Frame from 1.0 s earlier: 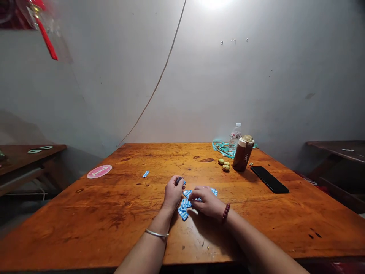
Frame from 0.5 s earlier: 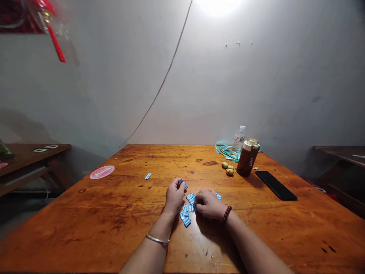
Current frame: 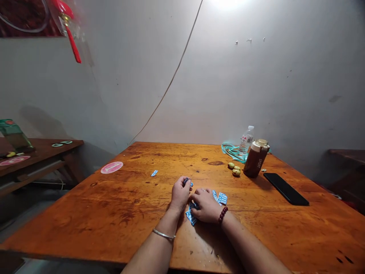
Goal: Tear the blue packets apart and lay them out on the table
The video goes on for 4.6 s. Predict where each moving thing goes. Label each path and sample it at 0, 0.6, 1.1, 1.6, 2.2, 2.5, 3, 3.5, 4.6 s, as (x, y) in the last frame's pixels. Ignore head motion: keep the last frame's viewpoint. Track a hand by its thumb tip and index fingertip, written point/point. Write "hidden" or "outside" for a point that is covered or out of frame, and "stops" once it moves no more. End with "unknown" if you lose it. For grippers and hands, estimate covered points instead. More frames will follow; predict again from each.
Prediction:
small stack of blue packets: (188, 183) (190, 185) (193, 187) (193, 186) (193, 185) (196, 185) (193, 185) (201, 188) (201, 189)
long strip of blue packets: (197, 210) (201, 213) (204, 207) stops
left hand: (191, 181)/(191, 182) (193, 183)/(194, 183) (199, 185)/(197, 190) (201, 186)/(199, 189) (202, 186)/(199, 188) (203, 188)/(203, 189) (197, 185)/(193, 183) (201, 188)/(198, 186) (199, 186)/(200, 185)
right hand: (192, 210)/(190, 202) (199, 201)/(197, 200) (203, 189)/(205, 193) (203, 189)/(203, 189) (205, 184)/(207, 189) stops

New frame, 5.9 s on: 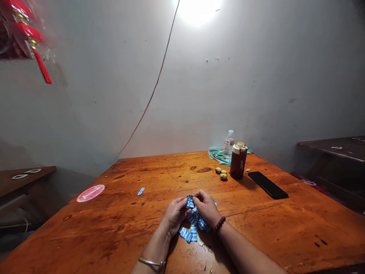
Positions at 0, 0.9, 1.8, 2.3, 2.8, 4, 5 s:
small stack of blue packets: (190, 202) (188, 204) (178, 195) (177, 194) (178, 195) (180, 196) (183, 197)
left hand: (189, 199)/(190, 198) (187, 198)/(189, 199) (178, 192)/(178, 194) (177, 191)/(177, 193) (178, 192)/(179, 194) (179, 193)/(180, 195) (182, 194)/(183, 197)
right hand: (193, 197)/(194, 201) (192, 199)/(192, 201) (193, 220)/(194, 214) (204, 206)/(202, 204) (200, 201)/(201, 205) (195, 211)/(197, 212) (194, 197)/(193, 202)

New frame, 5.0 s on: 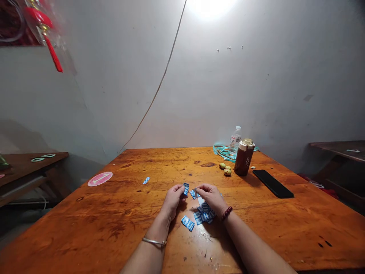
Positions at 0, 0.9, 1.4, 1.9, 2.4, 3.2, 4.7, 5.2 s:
small stack of blue packets: (186, 189) (188, 189) (191, 192) (192, 191) (190, 192) (193, 191) (195, 194) (180, 184)
left hand: (186, 186)/(186, 188) (186, 186)/(188, 188) (191, 188)/(190, 191) (190, 188)/(190, 189) (188, 191)/(186, 189) (192, 189)/(193, 192) (194, 191)/(196, 192) (179, 182)/(179, 183)
right hand: (196, 189)/(195, 194) (194, 190)/(198, 194) (192, 190)/(196, 193) (196, 187)/(198, 190) (197, 189)/(198, 191) (195, 188)/(198, 192) (195, 191)/(197, 193) (207, 214)/(205, 206)

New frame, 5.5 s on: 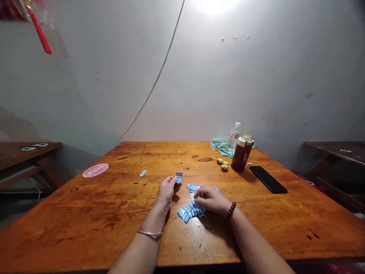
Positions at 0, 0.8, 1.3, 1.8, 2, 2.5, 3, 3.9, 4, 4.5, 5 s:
right hand: (197, 200)/(196, 200) (208, 185)/(210, 189) (218, 181)/(216, 182) (214, 202)/(212, 193) (218, 192)/(216, 194) (215, 188)/(216, 190) (194, 201)/(192, 196) (200, 187)/(193, 188) (204, 184)/(198, 183) (186, 212)/(187, 209) (191, 191)/(190, 182)

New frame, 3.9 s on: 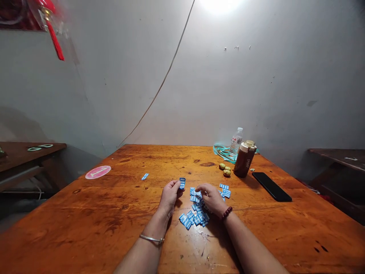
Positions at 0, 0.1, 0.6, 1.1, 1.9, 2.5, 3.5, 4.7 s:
small stack of blue packets: (182, 183) (183, 184) (183, 184) (183, 184) (182, 184) (183, 183) (184, 185) (196, 193)
long strip of blue packets: (198, 210) (199, 210) (201, 209) (200, 212) (206, 206) (205, 204) (205, 205) (202, 207)
left hand: (182, 181)/(182, 183) (182, 181)/(182, 183) (183, 182)/(183, 184) (183, 182)/(183, 184) (183, 182)/(183, 183) (183, 181)/(183, 183) (184, 182)/(184, 184) (199, 193)/(197, 195)
right hand: (203, 193)/(196, 193) (206, 189)/(200, 188) (188, 218)/(189, 215) (194, 196)/(192, 187) (220, 202)/(220, 205) (220, 205)/(219, 205) (214, 200)/(215, 200) (201, 192)/(200, 195)

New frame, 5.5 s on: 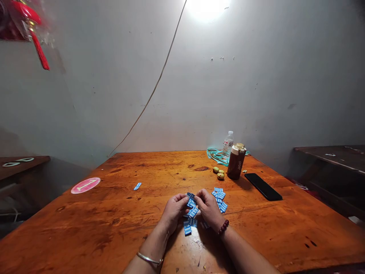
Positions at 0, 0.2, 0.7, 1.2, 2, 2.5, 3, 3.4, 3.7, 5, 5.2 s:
left hand: (191, 197)/(189, 199) (191, 198)/(190, 199) (188, 194)/(193, 198) (189, 196)/(193, 201) (186, 194)/(190, 199) (186, 195)/(192, 200) (187, 195)/(191, 201) (188, 195)/(193, 199) (189, 196)/(193, 199) (193, 198)/(194, 202) (193, 203)/(195, 207)
right hand: (196, 196)/(196, 201) (196, 196)/(195, 199) (194, 197)/(193, 201) (194, 199)/(190, 194) (194, 197)/(192, 198) (194, 199)/(188, 195) (193, 200)/(189, 198) (196, 194)/(194, 189) (195, 194)/(193, 191) (194, 199)/(192, 202) (196, 198)/(193, 199)

